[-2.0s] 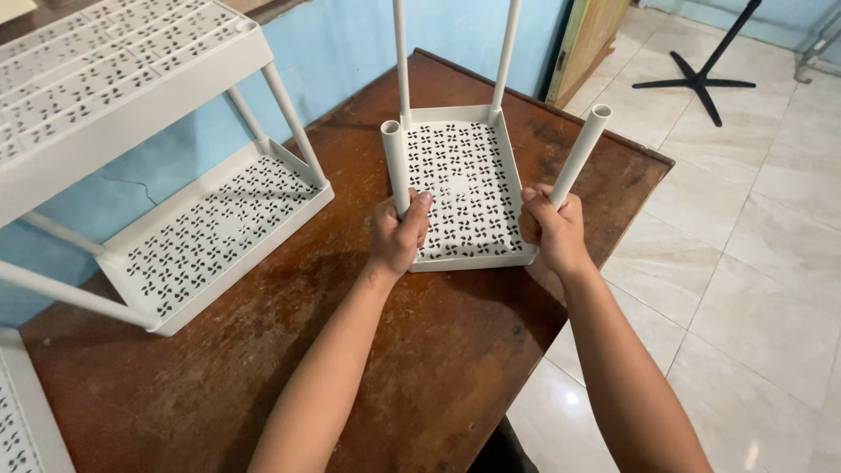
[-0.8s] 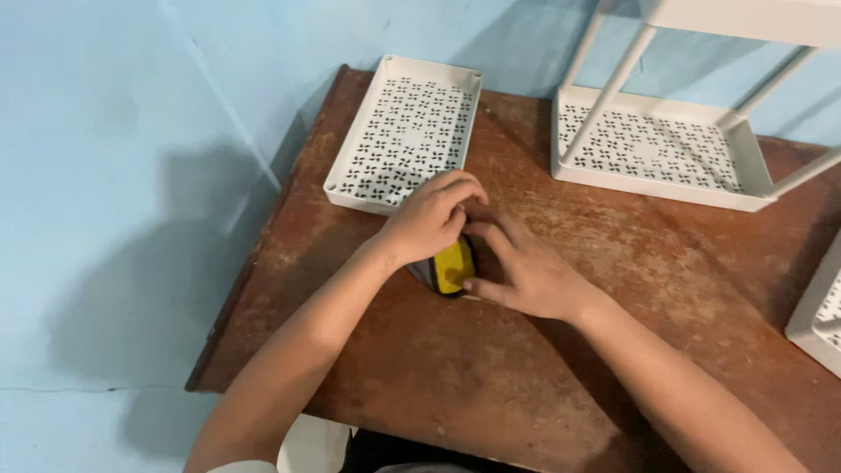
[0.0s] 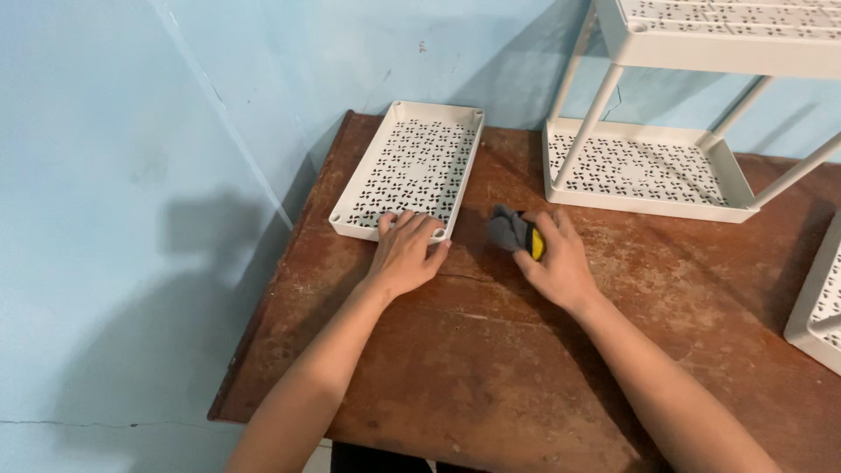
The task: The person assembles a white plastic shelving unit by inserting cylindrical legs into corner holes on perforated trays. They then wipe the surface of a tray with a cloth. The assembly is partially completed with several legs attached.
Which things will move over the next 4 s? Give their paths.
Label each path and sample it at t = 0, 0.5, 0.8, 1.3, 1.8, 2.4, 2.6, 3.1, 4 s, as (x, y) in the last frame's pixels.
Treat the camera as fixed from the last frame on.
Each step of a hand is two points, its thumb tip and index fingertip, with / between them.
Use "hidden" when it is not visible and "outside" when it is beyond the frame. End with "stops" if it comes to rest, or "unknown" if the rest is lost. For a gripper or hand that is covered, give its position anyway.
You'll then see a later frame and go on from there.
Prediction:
white perforated tray without legs: (413, 171) (439, 188) (462, 192) (437, 179) (422, 181) (429, 186) stops
gray and yellow cloth: (516, 233) (494, 167) (374, 216) (385, 197) (450, 183) (417, 205) (427, 195) (406, 216) (443, 195)
left hand: (445, 241)/(440, 229) (363, 215)/(363, 228) (338, 211)/(354, 206) (329, 206)/(333, 223) (316, 198)/(320, 220) (318, 200)/(319, 225) (318, 200)/(328, 224) (307, 201)/(326, 227) (348, 212)/(342, 231)
right hand: (522, 253)/(529, 218) (498, 196)/(492, 150) (369, 256)/(364, 210) (361, 230)/(382, 192) (427, 212)/(443, 187) (400, 236)/(398, 204) (408, 221)/(405, 191) (395, 245)/(393, 213) (428, 220)/(430, 187)

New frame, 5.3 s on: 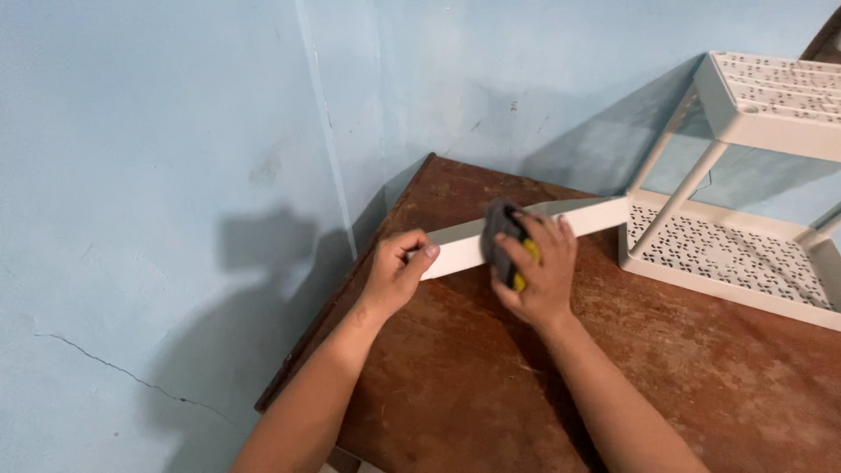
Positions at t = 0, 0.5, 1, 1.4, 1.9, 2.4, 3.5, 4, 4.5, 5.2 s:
white perforated tray without legs: (518, 235) (518, 228) (520, 221) (508, 225) (492, 234) (516, 241) (475, 236) (492, 220) (495, 222) (475, 234)
gray and yellow cloth: (509, 244) (462, 264) (455, 259) (524, 228) (530, 226) (432, 258) (486, 195) (417, 219) (401, 223) (533, 183)
left hand: (436, 248)/(431, 263) (428, 233)/(425, 259) (415, 235)/(418, 260) (435, 250)/(421, 259) (391, 229)/(383, 249) (403, 229)/(416, 248) (380, 217)/(409, 229) (374, 227)/(394, 220) (417, 249)/(389, 225) (398, 230)/(382, 197)
right hand: (491, 268)/(502, 234) (448, 297)/(452, 264) (444, 293)/(444, 258) (510, 251)/(518, 215) (519, 249)/(530, 211) (427, 298)/(420, 256) (480, 214)/(488, 182) (410, 247)/(415, 208) (395, 250)/(396, 213) (524, 190)/(534, 174)

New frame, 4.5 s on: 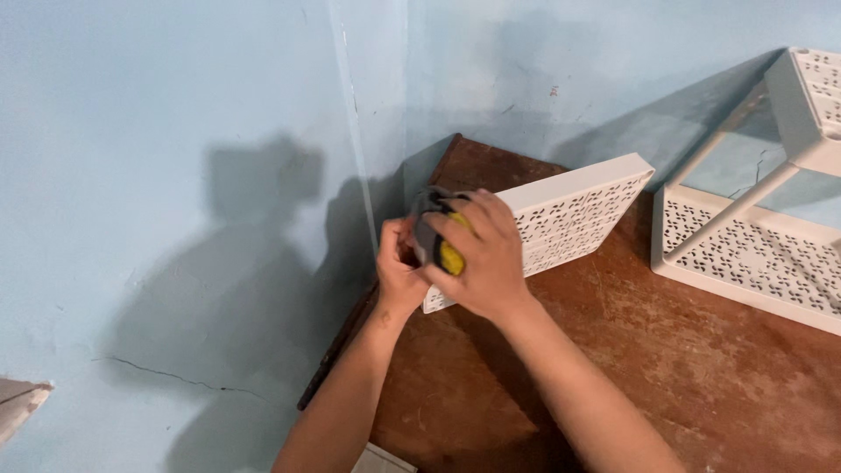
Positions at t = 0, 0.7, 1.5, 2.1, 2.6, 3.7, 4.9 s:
white perforated tray without legs: (536, 230) (515, 242) (540, 256) (544, 263) (540, 256) (549, 253) (553, 249)
gray and yellow cloth: (439, 229) (584, 192) (680, 230) (631, 249) (700, 302) (693, 319) (703, 304)
left hand: (449, 251)/(420, 223) (432, 232)/(417, 195) (517, 238)/(473, 200) (523, 236)/(491, 197) (651, 296)/(662, 238) (674, 305)/(692, 252) (679, 308)/(678, 254)
right hand: (430, 256)/(436, 218) (574, 199)/(586, 181) (670, 248)/(686, 218) (615, 278)/(636, 233) (680, 320)/(699, 304) (667, 333)/(693, 311) (691, 311)/(704, 289)

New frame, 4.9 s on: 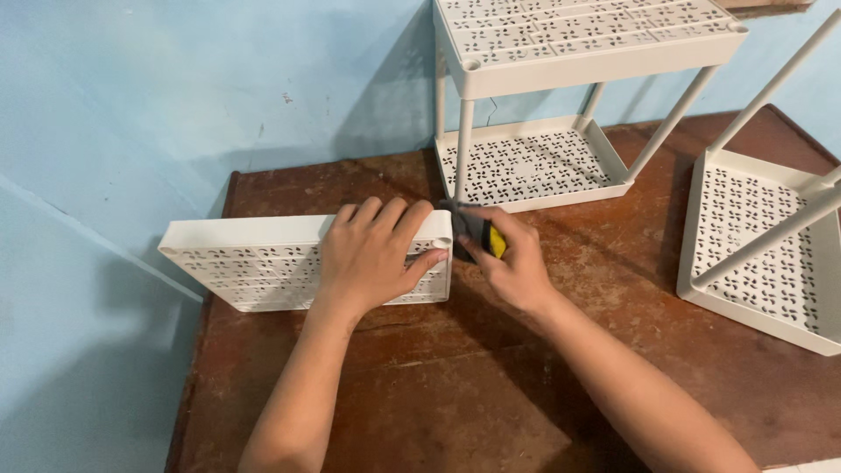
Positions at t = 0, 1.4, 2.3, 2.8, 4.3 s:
gray and yellow cloth: (473, 231) (457, 218) (475, 241) (471, 227) (457, 217)
left hand: (443, 253)/(421, 206) (440, 258)/(412, 214) (447, 260)/(416, 213) (446, 259)/(417, 212) (410, 250)/(394, 202)
right hand: (467, 242)/(468, 218) (450, 232)/(455, 204) (461, 253)/(466, 231) (464, 246)/(468, 220) (443, 230)/(462, 204)

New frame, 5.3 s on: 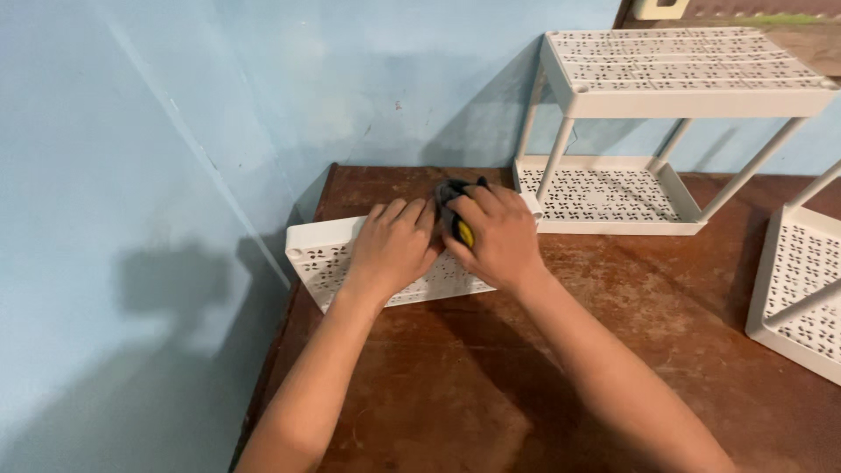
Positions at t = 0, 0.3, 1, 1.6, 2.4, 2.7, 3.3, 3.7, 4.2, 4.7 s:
white perforated tray without legs: (414, 258) (413, 255) (413, 254) (433, 249) (455, 243) (466, 246) (458, 243) (448, 249) (466, 240) (467, 254)
gray and yellow cloth: (456, 210) (508, 193) (431, 209) (332, 232) (346, 229) (371, 230) (337, 239) (463, 205) (418, 210) (560, 195)
left hand: (433, 237)/(429, 208) (360, 248)/(345, 211) (339, 258)/(313, 226) (347, 268)/(310, 228) (365, 275)/(345, 240) (364, 279)/(340, 233) (357, 270)/(335, 231) (352, 273)/(328, 232) (368, 254)/(357, 223) (416, 228)/(402, 207)
right hand: (448, 237)/(453, 206) (498, 210)/(509, 196) (421, 227)/(431, 201) (327, 260)/(333, 225) (342, 256)/(345, 221) (371, 262)/(372, 225) (332, 267)/(334, 230) (454, 224)/(464, 199) (408, 238)/(417, 200) (553, 222)/(563, 192)

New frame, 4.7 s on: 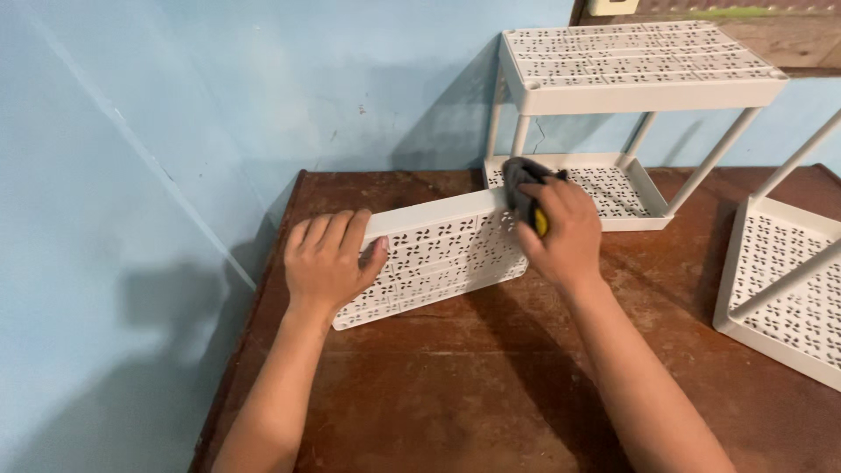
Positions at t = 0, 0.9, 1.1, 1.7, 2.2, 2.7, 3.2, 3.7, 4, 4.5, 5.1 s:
white perforated tray without legs: (434, 258) (435, 247) (430, 244) (431, 244) (426, 247) (428, 246) (428, 246) (475, 314) (490, 305) stops
gray and yellow cloth: (526, 192) (385, 253) (349, 261) (338, 296) (284, 250) (314, 285) (322, 289) (339, 268) (365, 299) (371, 290) (363, 296)
left hand: (379, 233)/(364, 213) (375, 252)/(366, 226) (343, 253)/(318, 236) (362, 321)/(313, 259) (290, 246)/(265, 229) (329, 295)/(319, 265) (338, 301)/(329, 288) (344, 284)/(337, 260) (390, 323)/(365, 283) (382, 313)/(365, 276) (360, 313)/(362, 294)
right hand: (521, 220)/(529, 189) (386, 207)/(383, 185) (369, 218)/(369, 191) (346, 237)/(365, 214) (344, 241)/(365, 216) (347, 240)/(362, 214) (348, 235)/(364, 208) (388, 234)/(433, 261) (397, 246)/(439, 261) (403, 257)/(409, 247) (420, 319)/(413, 275)

